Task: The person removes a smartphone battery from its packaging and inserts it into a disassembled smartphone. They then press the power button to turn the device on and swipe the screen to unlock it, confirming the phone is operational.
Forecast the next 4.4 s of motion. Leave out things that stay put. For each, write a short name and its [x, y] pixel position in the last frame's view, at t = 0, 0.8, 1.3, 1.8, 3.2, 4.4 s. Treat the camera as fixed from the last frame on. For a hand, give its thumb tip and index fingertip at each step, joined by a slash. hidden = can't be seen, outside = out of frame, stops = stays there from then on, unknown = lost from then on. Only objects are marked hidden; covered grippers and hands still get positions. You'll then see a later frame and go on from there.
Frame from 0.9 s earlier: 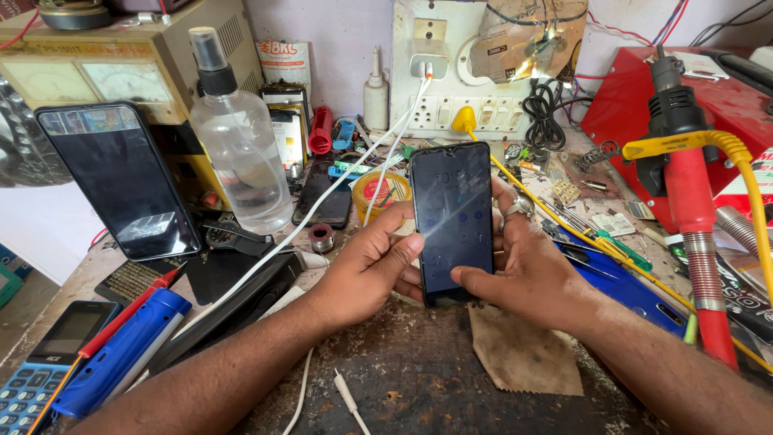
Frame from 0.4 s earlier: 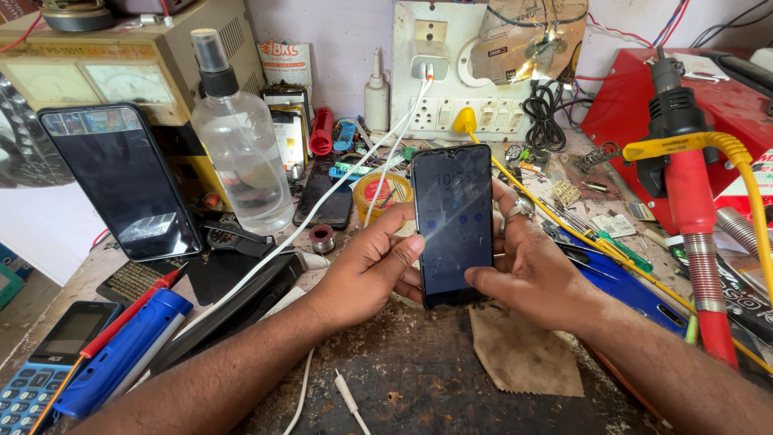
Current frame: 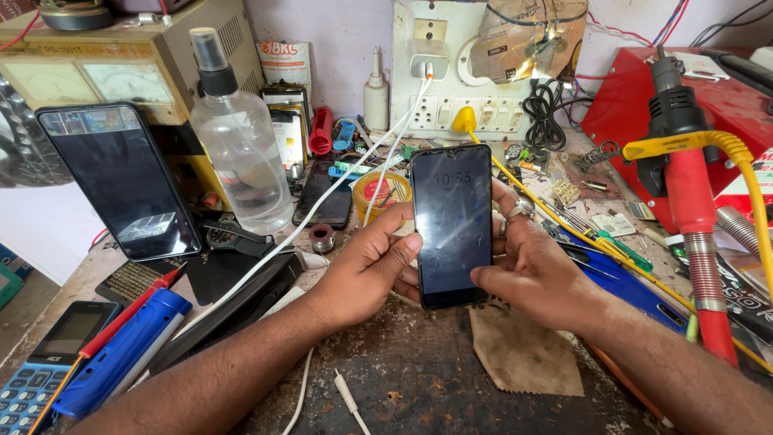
right hand: [477, 277]/[480, 180] [472, 287]/[482, 177] [458, 297]/[487, 177] [454, 296]/[490, 177] [460, 298]/[484, 175] [459, 277]/[496, 182]

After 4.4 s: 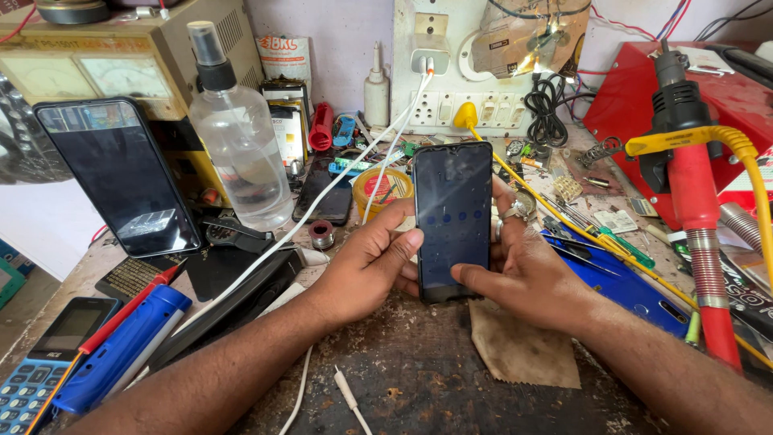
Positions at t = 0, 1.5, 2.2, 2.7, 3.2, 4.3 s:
left hand: [418, 234]/[433, 202] [407, 228]/[423, 206] [408, 229]/[422, 206] [412, 235]/[431, 217] stops
right hand: [460, 274]/[497, 179] [462, 292]/[479, 190] [458, 284]/[465, 194] [472, 250]/[470, 192] [493, 224]/[474, 201] [498, 221]/[476, 200]

